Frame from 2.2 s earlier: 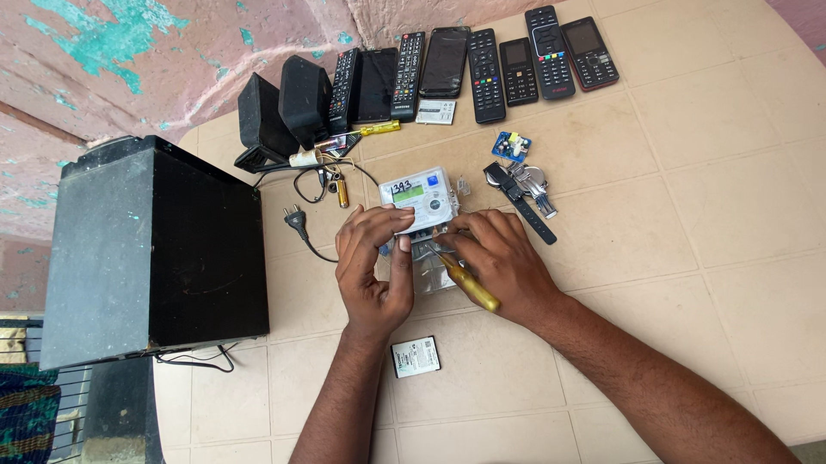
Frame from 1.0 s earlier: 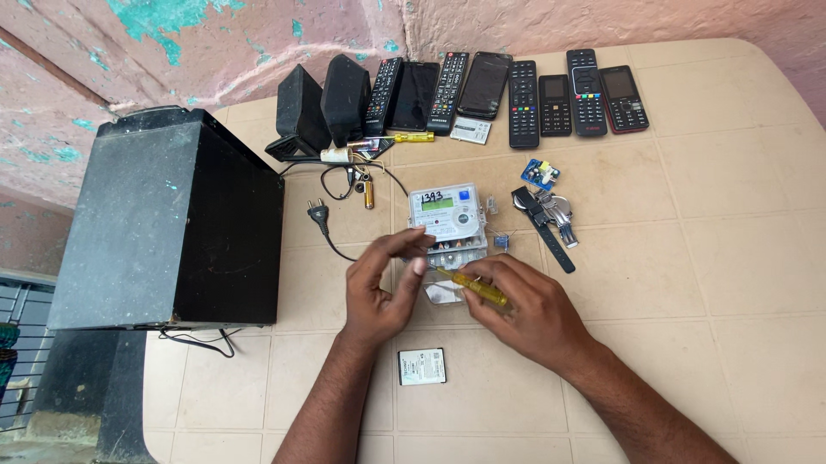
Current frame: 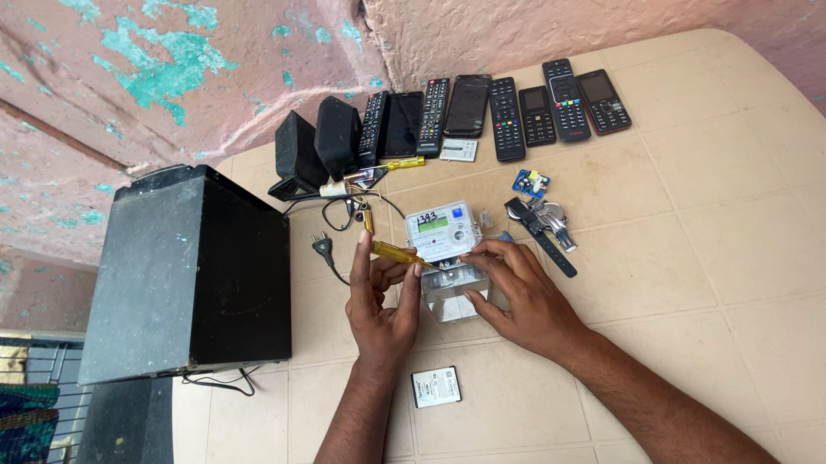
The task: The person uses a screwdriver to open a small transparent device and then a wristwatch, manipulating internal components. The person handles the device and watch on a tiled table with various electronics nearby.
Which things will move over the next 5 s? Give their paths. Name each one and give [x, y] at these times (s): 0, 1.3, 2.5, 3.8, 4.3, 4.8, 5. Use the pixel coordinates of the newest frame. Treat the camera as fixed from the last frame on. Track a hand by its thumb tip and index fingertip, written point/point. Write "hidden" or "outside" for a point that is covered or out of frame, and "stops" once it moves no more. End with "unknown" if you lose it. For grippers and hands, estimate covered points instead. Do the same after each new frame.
electric meter in transparent case: [445, 251] [448, 249] [450, 246] [444, 253] [435, 253] [441, 245] [430, 239]
yellow-handled screwdriver: [403, 256] [432, 262] [442, 261] [351, 263] [384, 280] hidden hidden
left hand: [414, 269]/[368, 234] [418, 263]/[412, 249] [449, 271]/[437, 255] [322, 258]/[310, 240] [371, 259]/[360, 237] [421, 231]/[400, 225] [412, 221]/[389, 206]
right hand: [469, 300]/[468, 259] [469, 298]/[468, 258] [471, 297]/[470, 256] [469, 297]/[475, 257] [463, 285]/[484, 258] [447, 243]/[474, 205] [456, 208]/[459, 187]

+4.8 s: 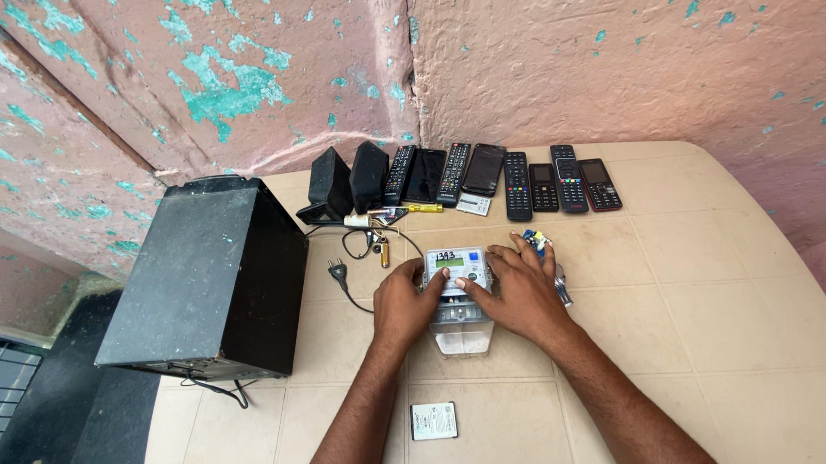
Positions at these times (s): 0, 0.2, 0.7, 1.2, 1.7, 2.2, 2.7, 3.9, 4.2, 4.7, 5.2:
electric meter in transparent case: [458, 290] [452, 282] [450, 279] [452, 282] [452, 283] [452, 284] [451, 286] [451, 291] [508, 278] [663, 246] [728, 210]
left hand: [445, 273]/[422, 266] [441, 263]/[419, 247] [428, 273]/[411, 249] [427, 270]/[415, 250] [426, 272]/[415, 251] [419, 272]/[416, 248] [419, 270]/[417, 249] [420, 269]/[414, 238] [480, 271]/[471, 237] [646, 230]/[625, 220] [722, 198]/[702, 210]
right hand: [465, 288]/[490, 258] [479, 258]/[483, 240] [477, 261]/[479, 232] [478, 263]/[474, 234] [479, 261]/[476, 236] [480, 260]/[475, 239] [477, 263]/[478, 243] [478, 267]/[478, 244] [546, 251]/[535, 226] outside [788, 225]/[797, 207]

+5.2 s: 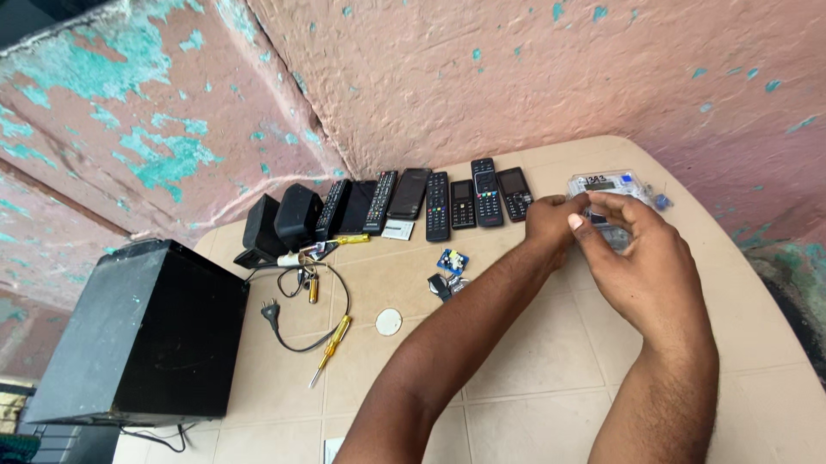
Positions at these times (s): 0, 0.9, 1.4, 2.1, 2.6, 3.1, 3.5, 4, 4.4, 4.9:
electric meter in transparent case: [612, 201] [596, 225] stops
yellow-handled screwdriver: [332, 347] [316, 333] [309, 328] [297, 319] [317, 313] [328, 334] [347, 334] [347, 333] [347, 331] [338, 336]
wristwatch with black strap: [441, 289] [441, 289] [423, 305] [393, 314] [380, 323] [383, 321] [384, 324] [383, 325] [382, 319] [385, 315]
left hand: [589, 192]/[585, 205] [329, 318]/[322, 305] [333, 329]/[327, 322] [309, 313]/[306, 296] [330, 323]/[324, 304] [346, 346]/[347, 337] [353, 356]/[360, 341] [358, 357]/[360, 342] [359, 354]/[359, 339] [357, 344]/[361, 339]
right hand: [577, 221]/[596, 200] [431, 290]/[441, 253] [421, 319]/[416, 285] [397, 336]/[392, 298] [383, 339]/[380, 308] [388, 344]/[384, 312] [388, 348]/[384, 314] [384, 345]/[385, 313] [380, 340]/[384, 307] [380, 335]/[386, 304]

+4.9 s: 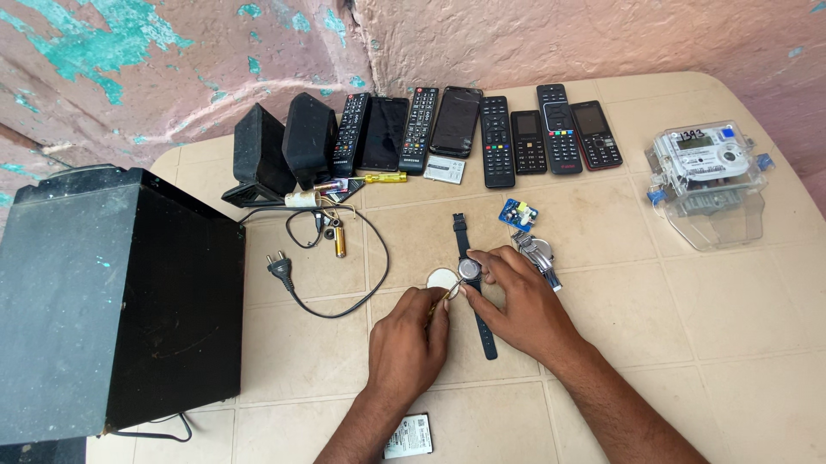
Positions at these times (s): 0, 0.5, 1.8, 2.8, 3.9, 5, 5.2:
yellow-handled screwdriver: [439, 303] [428, 307] [428, 308] [432, 306] [428, 287] [402, 278] [402, 272]
wristwatch with black strap: [470, 269] [469, 270] [467, 271] [471, 270] [476, 271] [472, 281] [471, 287]
small round metal watch back cover: [470, 269] [468, 270] [466, 271] [470, 266] [454, 284] [423, 276] [417, 275]
left hand: [441, 306]/[440, 298] [439, 305]/[437, 290] [439, 309]/[440, 293] [444, 302]/[447, 290] [445, 294]/[441, 272] [409, 284]/[381, 249] [400, 278]/[380, 250]
right hand: [465, 294]/[469, 256] [467, 294]/[471, 255] [469, 293]/[468, 255] [470, 289]/[470, 254] [461, 292]/[467, 284] [467, 298]/[475, 255] [466, 306]/[474, 262]

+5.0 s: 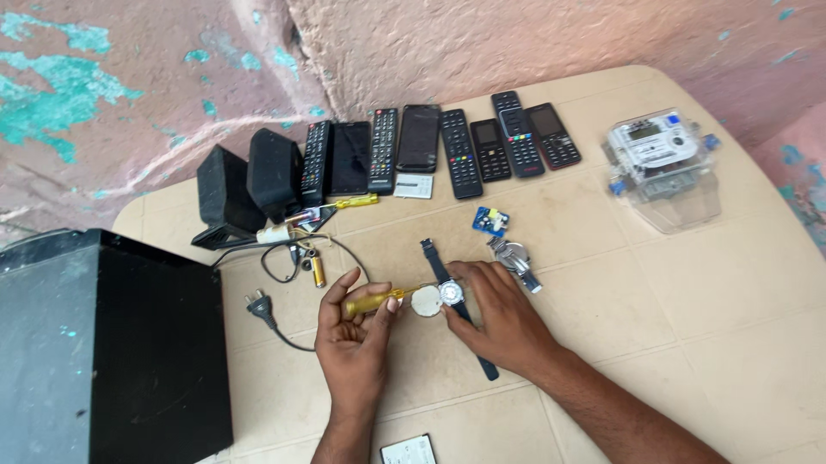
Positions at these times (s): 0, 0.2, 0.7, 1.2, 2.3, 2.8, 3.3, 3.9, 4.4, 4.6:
yellow-handled screwdriver: [381, 300] [381, 293] [391, 295] [398, 292] [403, 295] [407, 298] [411, 301] [410, 299] [395, 291] [393, 291]
left hand: [389, 306]/[357, 273] [379, 300]/[356, 274] [395, 302]/[359, 270] [399, 304]/[369, 270] [404, 308]/[373, 284] [413, 309]/[380, 288] [416, 313]/[388, 291] [407, 313]/[389, 291] [383, 297]/[364, 274] [379, 294]/[363, 273]
right hand: [449, 311]/[452, 267] [449, 319]/[452, 274] [440, 327]/[447, 274] stops

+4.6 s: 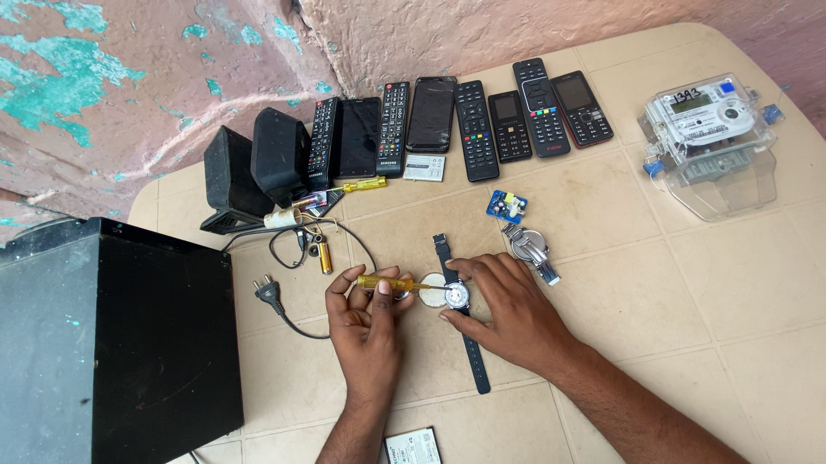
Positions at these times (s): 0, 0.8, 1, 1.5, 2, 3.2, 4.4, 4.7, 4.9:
yellow-handled screwdriver: [398, 284] [395, 284] [398, 287] [407, 293] [416, 301] [407, 289] [405, 285] stops
left hand: [383, 287]/[367, 265] [380, 289]/[363, 268] [387, 294]/[366, 273] [400, 305]/[382, 283] [417, 312]/[402, 288] [398, 299]/[386, 272] [390, 290]/[378, 255] [383, 282]/[373, 251] [383, 287]/[371, 256]

